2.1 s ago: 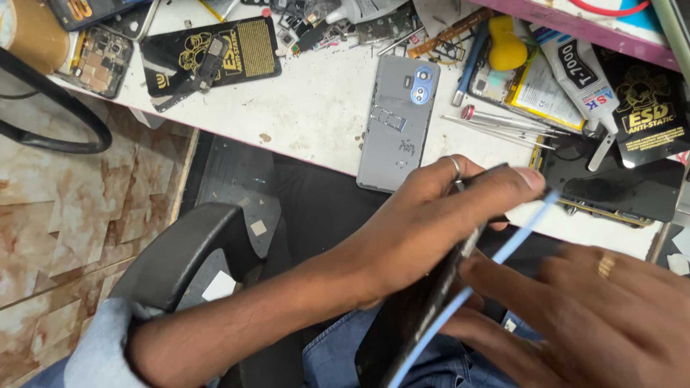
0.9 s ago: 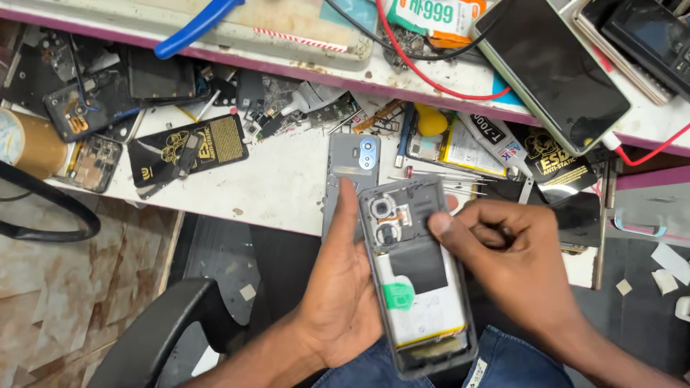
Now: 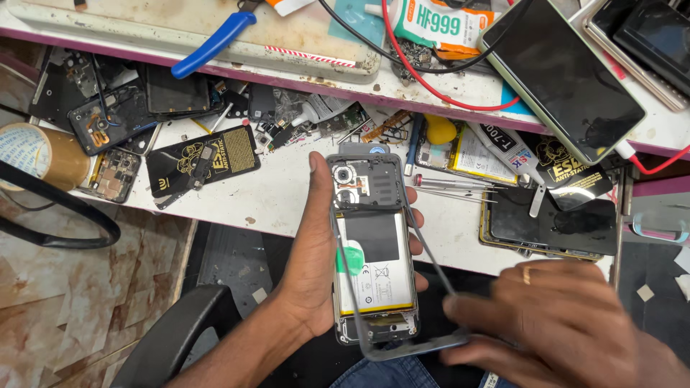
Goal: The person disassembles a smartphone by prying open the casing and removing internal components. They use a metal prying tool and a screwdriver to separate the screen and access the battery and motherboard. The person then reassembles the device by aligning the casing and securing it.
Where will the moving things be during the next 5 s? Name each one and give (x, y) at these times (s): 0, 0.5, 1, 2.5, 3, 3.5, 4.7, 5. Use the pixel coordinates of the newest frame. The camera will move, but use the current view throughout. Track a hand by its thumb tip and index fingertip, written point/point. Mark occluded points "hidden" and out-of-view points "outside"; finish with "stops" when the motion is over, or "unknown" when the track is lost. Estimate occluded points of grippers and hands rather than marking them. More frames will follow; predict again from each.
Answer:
opened smartphone with exposed battery: (372, 248) (398, 265) (364, 243) (373, 255) (371, 252) (370, 252) (392, 270) (390, 271)
blue-grey plastic phone frame: (390, 259) (412, 281) (488, 222) (464, 196) stops
metal tweezers: (453, 194) (453, 194) (453, 194) (453, 194) (444, 200) (461, 193) (572, 265) (560, 278)
left hand: (307, 159)/(410, 196) (353, 193)/(434, 227) (303, 161)/(390, 186) (418, 237)/(406, 222) (413, 235)/(400, 223) (412, 234)/(402, 224) (423, 263)/(440, 239) (419, 269)/(441, 243)
right hand: (457, 352)/(477, 306) (442, 257)/(451, 245) (507, 203)/(524, 230) (480, 198)/(483, 189) (467, 205)/(474, 192) (471, 205)/(469, 189) (534, 272)/(525, 250) (540, 285)/(530, 258)

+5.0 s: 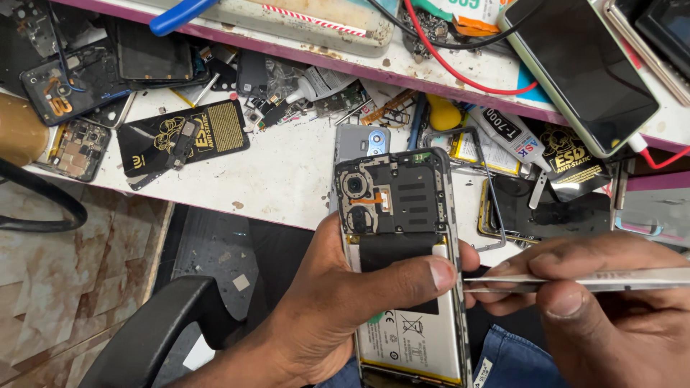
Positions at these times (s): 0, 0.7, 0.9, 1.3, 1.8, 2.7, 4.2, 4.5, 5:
opened smartphone with exposed battery: (401, 275) (408, 286) (411, 290) (418, 295) (417, 297) (408, 293) (394, 283) (393, 282) (389, 275)
metal tweezers: (582, 282) (588, 273) (590, 262) (589, 266) (584, 282) (572, 317) (558, 363) (531, 379) outside
left hand: (440, 274)/(454, 242) (452, 283)/(456, 246) (460, 285)/(462, 246) (478, 295)/(477, 268) (476, 294)/(477, 261) (444, 279)/(461, 258) (423, 258)/(446, 248) (422, 252)/(444, 243) (417, 242)/(437, 243)
right hand: (560, 289)/(547, 260) (583, 281)/(573, 250) (573, 272)/(567, 251) (570, 276)/(568, 254) (568, 293)/(576, 268) (544, 322)/(545, 290) (555, 334)/(513, 301) outside/(546, 365) (546, 387)/(528, 372)

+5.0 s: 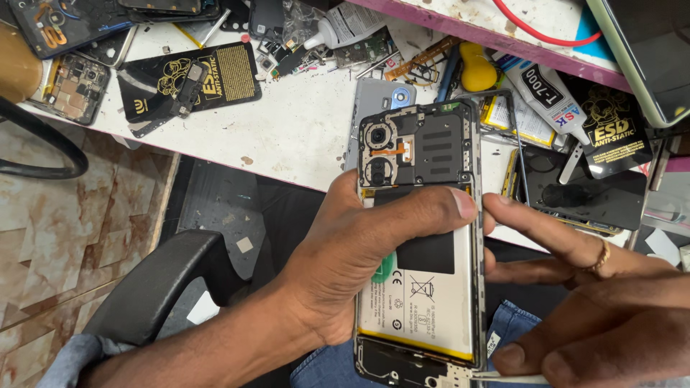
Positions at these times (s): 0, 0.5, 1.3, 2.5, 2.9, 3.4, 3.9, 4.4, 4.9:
opened smartphone with exposed battery: (418, 248) (436, 253) (450, 272) (428, 260) (421, 251) (403, 236) (361, 185) (379, 200) (389, 203)
blue-grey plastic phone frame: (491, 156) (491, 156) (491, 156) (491, 156) (491, 156) (491, 156) (491, 156) (491, 156) (504, 166)
metal tweezers: (544, 379) (636, 297) (643, 260) (624, 296) (545, 324) (493, 368) (488, 217) (439, 150) (444, 139)
left hand: (458, 211)/(473, 216) (479, 233)/(492, 219) (512, 263)/(517, 248) (462, 218)/(480, 209) (448, 204)/(468, 207) (423, 170)/(455, 180) (374, 139)/(395, 138) (398, 139)/(423, 142) (406, 117)/(427, 141)
right hand: (581, 379)/(569, 364) (640, 311)/(622, 287) (660, 280)/(640, 248) (572, 288)/(572, 287) (532, 343)/(548, 325) (567, 379)/(543, 355) (475, 236)/(516, 268) (431, 178)/(454, 192) (523, 162)/(546, 172)

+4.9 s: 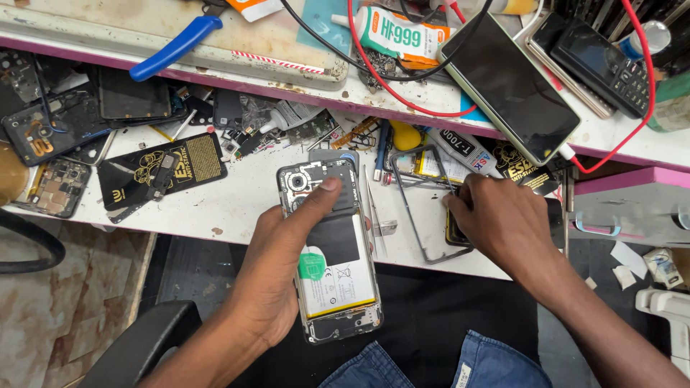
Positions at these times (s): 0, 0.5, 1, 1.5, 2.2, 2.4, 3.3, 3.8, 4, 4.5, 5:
opened smartphone with exposed battery: (329, 250) (342, 249) (364, 252) (364, 265) (394, 287) (396, 293) (397, 293) (398, 298) (396, 300) (387, 307) (379, 296)
blue-grey plastic phone frame: (433, 205) (443, 235) (378, 259) (373, 265) (398, 285) (399, 291) (400, 292) (401, 298) (399, 299) (391, 306) (382, 295)
left hand: (328, 189)/(355, 199) (300, 166)/(358, 182) (300, 175)/(374, 189) (316, 192)/(358, 206) (355, 220)/(380, 226) (360, 234)/(403, 254) (366, 235)/(386, 242) (362, 226)/(400, 262) (362, 226)/(399, 256) (362, 226)/(388, 271) (347, 213)/(388, 243)
right hand: (450, 199)/(471, 204) (447, 219)/(462, 228) (403, 250)/(423, 257) (410, 247)/(426, 265) (428, 248)/(408, 232) (437, 255)/(413, 241) (433, 225)/(409, 235) (430, 237)/(409, 244) (431, 239)/(408, 250) (425, 249)/(409, 265) (424, 249)/(423, 276)

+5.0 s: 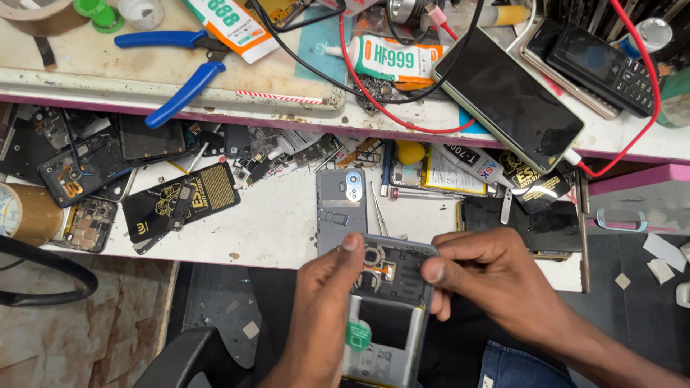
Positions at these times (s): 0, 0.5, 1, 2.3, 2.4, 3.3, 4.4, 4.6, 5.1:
opened smartphone with exposed battery: (386, 318) (377, 314) (404, 284) (432, 240) (421, 233) (424, 181) (425, 230) (430, 271) (436, 307)
blue-grey plastic phone frame: (388, 318) (378, 314) (404, 284) (432, 240) (421, 233) (424, 181) (425, 232) (433, 276) (436, 304)
left hand: (349, 239)/(392, 266) (339, 227)/(380, 249) (374, 247)/(402, 259) (396, 266)/(417, 257) (388, 260)/(408, 246) (400, 278)/(410, 278) (392, 287)/(409, 319) (410, 289)/(401, 339) (426, 332)/(406, 292)
right hand: (428, 269)/(430, 295) (408, 285)/(396, 313) (434, 261)/(422, 282) (471, 207)/(448, 202) (461, 218)/(433, 213) (440, 278)/(422, 258) (455, 285)/(449, 267) (455, 297)/(467, 268) (460, 318)/(458, 276)

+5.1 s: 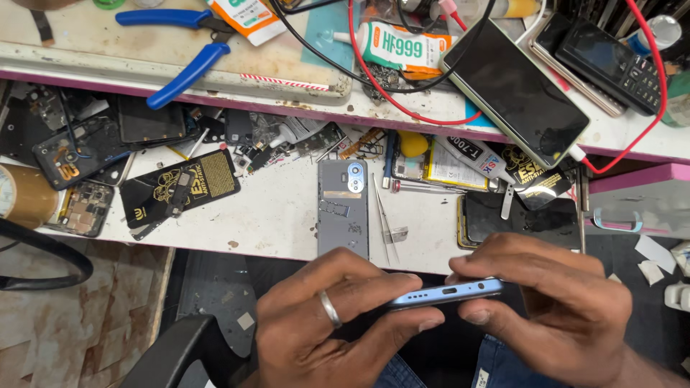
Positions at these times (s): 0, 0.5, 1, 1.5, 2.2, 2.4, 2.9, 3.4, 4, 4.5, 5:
opened smartphone with exposed battery: (444, 295) (432, 281) (451, 251) (433, 283) (432, 287) (420, 287) (428, 294) (416, 307) (430, 309) (443, 315) (424, 321)
blue-grey plastic phone frame: (444, 292) (435, 276) (455, 247) (435, 281) (435, 284) (419, 282) (430, 292) (416, 302) (432, 308) (443, 318) (424, 317)
left hand: (434, 320)/(416, 279) (430, 298)/(406, 261) (413, 288)/(402, 262) (419, 303)/(410, 279) (427, 309)/(418, 286) (429, 310)/(398, 264) (445, 321)/(404, 306) (441, 335)/(414, 288) (438, 332)/(418, 309) (443, 346)/(419, 301) (440, 343)/(440, 307)
right hand: (467, 308)/(465, 265) (456, 281)/(454, 252) (498, 252)/(489, 208) (456, 284)/(468, 269) (454, 292)/(458, 270) (463, 282)/(469, 259) (463, 292)/(477, 277) (456, 308)/(459, 273) (478, 314)/(470, 276) (490, 326)/(495, 296) (464, 331)/(459, 295)

